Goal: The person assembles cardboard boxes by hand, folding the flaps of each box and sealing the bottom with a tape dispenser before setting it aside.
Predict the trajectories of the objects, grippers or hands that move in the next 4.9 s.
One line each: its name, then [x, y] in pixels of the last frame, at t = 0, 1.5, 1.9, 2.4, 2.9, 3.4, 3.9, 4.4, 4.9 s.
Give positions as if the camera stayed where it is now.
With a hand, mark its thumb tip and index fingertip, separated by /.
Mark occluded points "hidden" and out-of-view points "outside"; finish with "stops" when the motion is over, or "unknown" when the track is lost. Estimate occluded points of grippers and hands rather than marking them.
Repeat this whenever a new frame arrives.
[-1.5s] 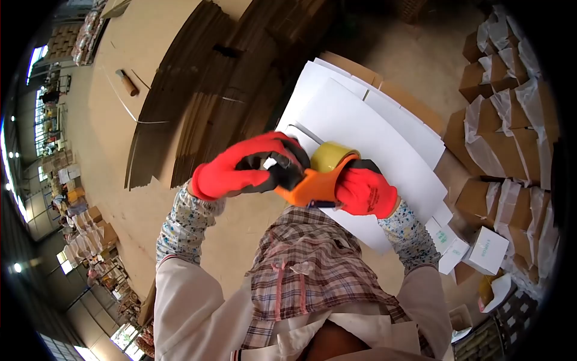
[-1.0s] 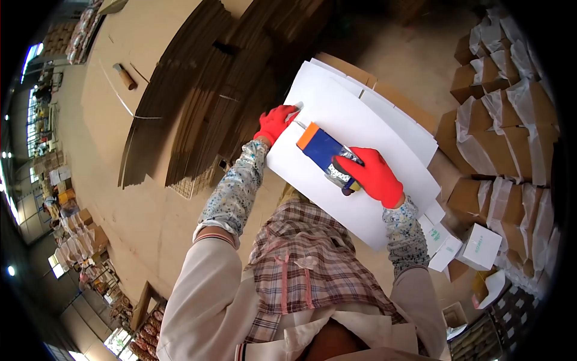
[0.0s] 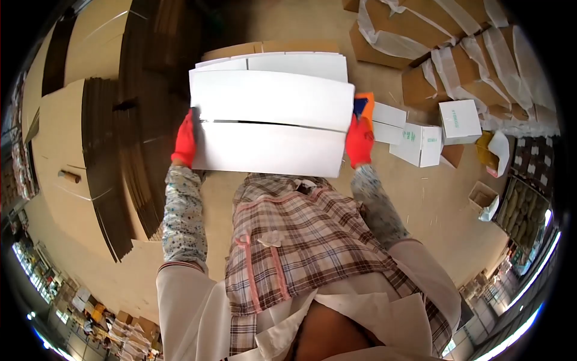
orange and blue tape dispenser: [363, 106] [357, 85] [329, 83] [265, 20] [244, 117] outside [200, 136] [213, 131] [208, 127]
white cardboard box: [270, 122] [381, 66] stops
white cardboard box: [288, 63] [250, 123] [247, 117] [255, 118] [259, 128] [258, 118] [260, 112] [223, 103] [264, 119]
left hand: [190, 121]/[197, 116] [124, 148]/[143, 127] [141, 129]/[135, 119] [167, 158]/[157, 140] [232, 152]/[227, 139] [192, 116]/[173, 109] [173, 126]/[173, 110] [140, 129]/[143, 127] [185, 128]/[185, 119]
right hand: [349, 127]/[352, 124] [358, 112]/[367, 106] [331, 116]/[338, 97] [269, 57]/[284, 34] [278, 145]/[276, 129] [265, 62]/[274, 44] [228, 142]/[214, 133] [240, 139]/[228, 122] [222, 127]/[226, 128]

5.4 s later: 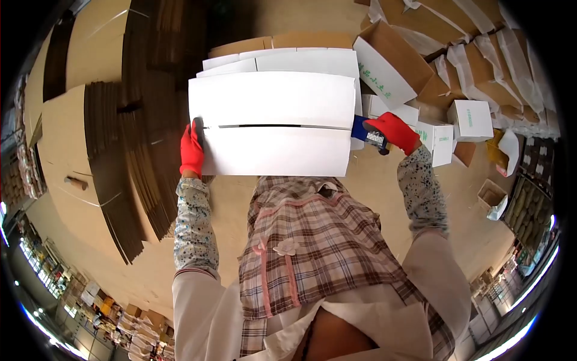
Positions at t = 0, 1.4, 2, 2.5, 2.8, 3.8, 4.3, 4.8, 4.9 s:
orange and blue tape dispenser: [368, 132] [374, 125] [317, 137] [313, 36] [288, 33] [298, 101] [241, 154] [238, 147] [239, 146]
white cardboard box: [273, 125] [423, 213] stops
white cardboard box: [293, 63] [276, 107] [248, 138] [270, 144] [284, 141] [277, 138] [268, 119] [287, 133] [285, 132]
left hand: [194, 128]/[194, 120] [216, 147]/[207, 150] [148, 119]/[129, 113] [177, 183]/[166, 168] [248, 153]/[244, 132] [208, 132]/[203, 122] [201, 167]/[206, 154] [214, 140]/[206, 138] [207, 142]/[199, 139]
right hand: [373, 134]/[368, 128] [365, 125]/[370, 129] [336, 166]/[328, 125] [311, 91]/[320, 67] [299, 95]/[301, 55] [301, 137]/[300, 116] [266, 158]/[254, 146] [249, 145]/[246, 136] [248, 145]/[248, 137]

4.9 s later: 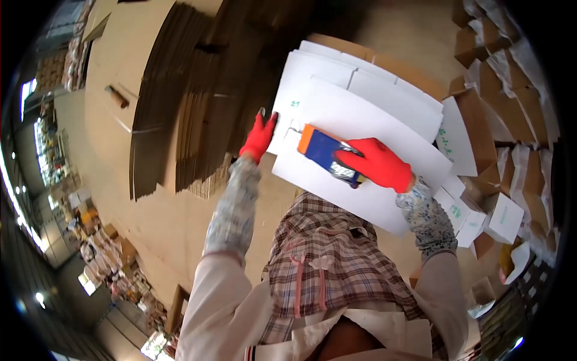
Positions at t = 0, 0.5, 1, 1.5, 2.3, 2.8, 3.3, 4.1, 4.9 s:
orange and blue tape dispenser: [328, 153] [438, 214] [425, 200] [416, 192] [391, 180] [469, 114] [380, 153] [373, 120] [322, 140]
white cardboard box: [361, 155] [362, 162] [357, 156] [426, 257] stops
white cardboard box: [361, 83] [361, 83] [361, 83] [352, 127] [327, 129] [354, 159] [351, 148] [356, 146] [343, 124]
left hand: [279, 124]/[270, 115] [292, 123]/[294, 114] [293, 123]/[306, 127] [275, 126]/[265, 125] [236, 48]/[213, 38] [232, 135]/[221, 109] [314, 164]/[320, 141] [280, 98]/[284, 89] [240, 104]/[238, 105]
right hand: [340, 159]/[340, 149] [444, 224]/[444, 224] [405, 210]/[402, 207] [411, 190]/[415, 194] [389, 220]/[404, 190] [439, 160]/[454, 142] [383, 191]/[392, 159] [366, 160]/[378, 148] [341, 155]/[341, 144]

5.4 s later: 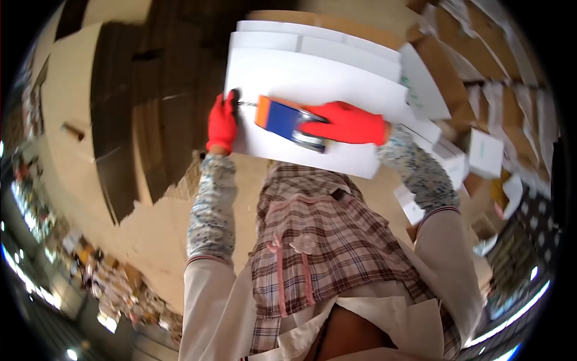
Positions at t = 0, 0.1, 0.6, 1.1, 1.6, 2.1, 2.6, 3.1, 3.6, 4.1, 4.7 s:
orange and blue tape dispenser: [288, 122] [377, 142] [401, 144] [399, 103] [400, 173] [427, 142] [385, 123] [331, 20] [290, 92] [368, 55] [258, 119]
white cardboard box: [316, 117] [314, 114] [329, 124] [315, 113] [466, 222] [466, 222] [466, 222] [466, 222] [466, 222] [466, 222] hidden
white cardboard box: [316, 49] [316, 49] [316, 49] [316, 49] [316, 49] [304, 98] [277, 103] [306, 118] [310, 114] [298, 106] [301, 97]
left hand: [229, 99]/[227, 93] [228, 102]/[226, 91] [229, 95]/[227, 89] [225, 92]/[227, 90] [330, 129]/[329, 110] [191, 123]/[190, 116] [179, 78]/[156, 66] [222, 115]/[211, 97] [259, 152]/[252, 129] [209, 93]/[214, 81] [214, 133]/[224, 109]
right hand: [315, 134]/[315, 131] [398, 152]/[390, 145] [400, 151]/[399, 135] [384, 115]/[387, 111] [394, 171]/[398, 172] [419, 141]/[415, 145] [387, 158]/[394, 120] [342, 60]/[356, 40] [309, 121]/[311, 111] [356, 88]/[366, 67] [285, 125]/[274, 116]

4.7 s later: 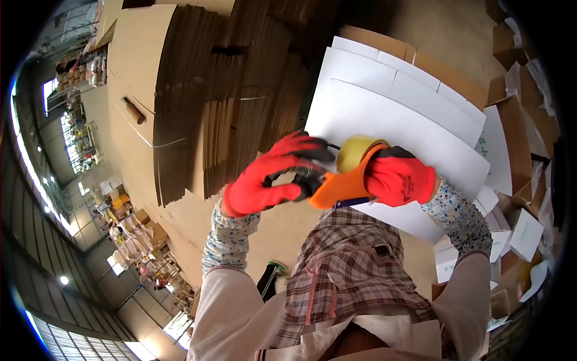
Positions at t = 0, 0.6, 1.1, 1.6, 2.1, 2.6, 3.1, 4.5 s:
orange and blue tape dispenser: [345, 176] [344, 211] [343, 220] [338, 233] [336, 224] [340, 222] [366, 189] [472, 194]
white cardboard box: [401, 153] [401, 153] [401, 153] [401, 153] [401, 153] [401, 153] [401, 153] [395, 164]
left hand: [301, 196]/[316, 167] [316, 216]/[317, 202] [302, 220]/[308, 214] [303, 207]/[313, 196] [296, 164]/[292, 150] [306, 212]/[313, 169] [246, 144]/[245, 136] [309, 122]/[312, 113]
right hand: [370, 191]/[363, 180] [376, 207]/[363, 204] [370, 217]/[358, 210] [373, 220]/[358, 217] [376, 239]/[363, 226] [366, 215]/[355, 210] [388, 219]/[381, 204] [467, 198]/[470, 189]

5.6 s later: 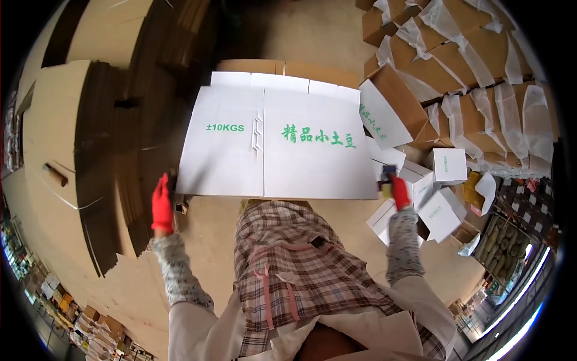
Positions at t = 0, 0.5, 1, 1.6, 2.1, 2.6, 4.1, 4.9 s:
orange and blue tape dispenser: [388, 179] [360, 115] [373, 95] [365, 117] [269, 144] [317, 121] [325, 172] hidden
white cardboard box: [278, 143] [265, 101] [282, 112] [294, 146] [290, 151] [290, 153] [295, 157] [286, 158]
left hand: [170, 177]/[171, 170] [170, 96]/[131, 95] [183, 142]/[147, 123] [264, 172]/[258, 149] [236, 188]/[222, 168] [220, 133]/[218, 127] [217, 154]/[218, 140] [220, 152]/[228, 151]
right hand: [384, 175]/[382, 175] [357, 150]/[361, 112] [366, 122]/[382, 102] [357, 154]/[362, 116] [295, 165]/[304, 149] [311, 154]/[317, 136] [345, 177]/[342, 172] [353, 173]/[351, 173]

